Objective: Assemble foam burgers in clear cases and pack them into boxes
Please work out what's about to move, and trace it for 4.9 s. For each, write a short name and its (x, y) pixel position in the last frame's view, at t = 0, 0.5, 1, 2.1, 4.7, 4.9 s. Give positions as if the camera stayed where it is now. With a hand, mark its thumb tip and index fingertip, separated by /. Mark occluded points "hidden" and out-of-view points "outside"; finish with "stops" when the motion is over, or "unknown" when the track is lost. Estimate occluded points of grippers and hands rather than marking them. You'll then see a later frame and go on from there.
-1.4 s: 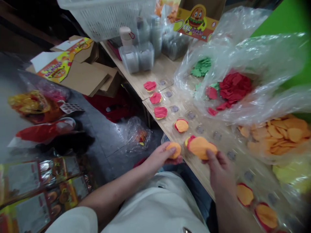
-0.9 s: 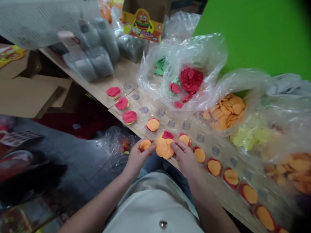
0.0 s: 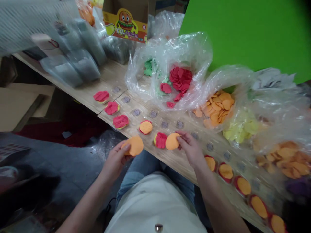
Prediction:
orange foam bun slice: (173, 141) (160, 139) (169, 141) stops
orange foam bun slice: (136, 145) (151, 164) (146, 150) (123, 119) stops
orange foam bun slice: (128, 148) (145, 162) (137, 152) (90, 133) hidden hidden
left hand: (131, 144)/(134, 141) (151, 162)/(155, 146) (142, 147)/(146, 147) (99, 132)/(106, 129) (203, 144)/(213, 141) (261, 177)/(263, 175)
right hand: (177, 136)/(175, 133) (163, 137)/(162, 133) (160, 145)/(158, 137) (109, 133)/(110, 131) (305, 172)/(295, 175) outside/(306, 174)

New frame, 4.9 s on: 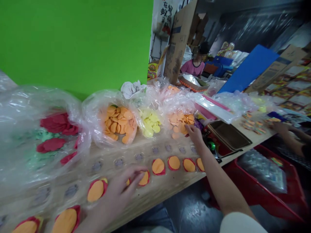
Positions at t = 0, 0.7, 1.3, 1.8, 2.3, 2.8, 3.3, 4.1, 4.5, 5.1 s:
orange foam bun slice: hidden (156, 158) (147, 163) (148, 164) (140, 162) (141, 163) (140, 159) (144, 155) (129, 172) (114, 180)
left hand: (144, 176)/(149, 169) (152, 157)/(157, 156) (143, 161)/(150, 158) (150, 168)/(150, 159) (138, 165)/(142, 164) (137, 169)/(144, 164) unknown
right hand: (187, 126)/(185, 129) (167, 150)/(163, 150) (153, 162)/(148, 157) (154, 158)/(151, 157) (145, 177)/(147, 157) (147, 171)/(143, 166) (148, 160)/(144, 161) (155, 150)/(151, 151) (144, 172)/(136, 164) (118, 174)/(121, 170)

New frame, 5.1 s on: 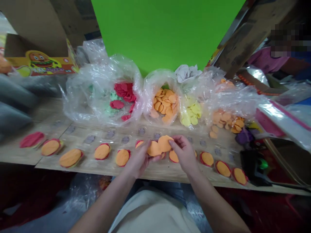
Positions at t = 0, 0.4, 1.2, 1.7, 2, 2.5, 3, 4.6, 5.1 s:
orange foam bun slice: (164, 144) (135, 147) (31, 144) (37, 137) (29, 137) (46, 131) stops
left hand: (152, 141)/(157, 142) (130, 151)/(133, 149) (2, 152)/(4, 148) (24, 149)/(28, 140) (6, 145)/(12, 139) (26, 148)/(32, 136) (20, 138)/(25, 130) (137, 161)/(140, 157) (76, 153)/(81, 149)
right hand: (170, 141)/(170, 140) (138, 142)/(138, 141) (33, 134)/(34, 135) (43, 136)/(38, 132) (42, 136)/(37, 132) (51, 133)/(48, 128) (52, 128)/(46, 126) unknown

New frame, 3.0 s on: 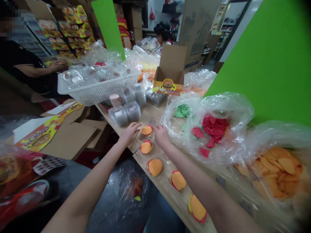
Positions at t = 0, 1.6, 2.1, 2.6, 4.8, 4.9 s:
left hand: (140, 131)/(143, 125) outside (182, 178)/(182, 173) (150, 131)/(149, 127) unknown

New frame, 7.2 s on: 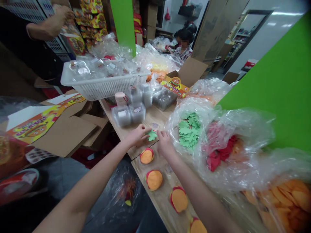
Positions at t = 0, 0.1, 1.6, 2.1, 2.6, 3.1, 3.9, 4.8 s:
orange foam bun slice: (147, 156) (147, 156) (147, 156) (148, 157) (126, 160) (133, 159) (143, 158) (146, 159)
green foam lettuce leaf: hidden hidden hidden (189, 121) (143, 159) (150, 159) stops
left hand: (149, 135)/(151, 129) (146, 135)/(148, 132) (152, 136)/(155, 132) (148, 161)/(148, 154) (133, 152)/(134, 150) (135, 167)/(144, 154) (145, 163)/(145, 156) (140, 175)/(140, 157)
right hand: (160, 141)/(156, 133) (160, 142)/(156, 135) (185, 125)/(185, 127) (188, 122)/(188, 122) (145, 155)/(144, 155) (158, 160)/(152, 150) (154, 163)/(148, 156) (148, 169)/(151, 159)

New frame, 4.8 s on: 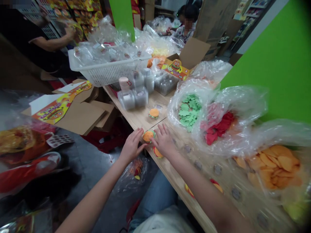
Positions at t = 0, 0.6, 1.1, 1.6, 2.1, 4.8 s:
orange foam bun slice: (158, 152) (158, 152) (163, 152) (145, 146) hidden (166, 156)
green foam lettuce leaf: hidden hidden (192, 111) (166, 147) (163, 158) (163, 158)
left hand: (146, 145)/(145, 131) (147, 147)/(149, 133) (162, 153)/(162, 145) (147, 147)/(145, 143) (151, 168)/(164, 157) (158, 150)/(159, 147)
right hand: (152, 140)/(154, 134) (184, 113)/(183, 114) (188, 112)/(188, 112) (167, 151)/(166, 151) (172, 160)/(167, 152) (171, 150)/(169, 149)

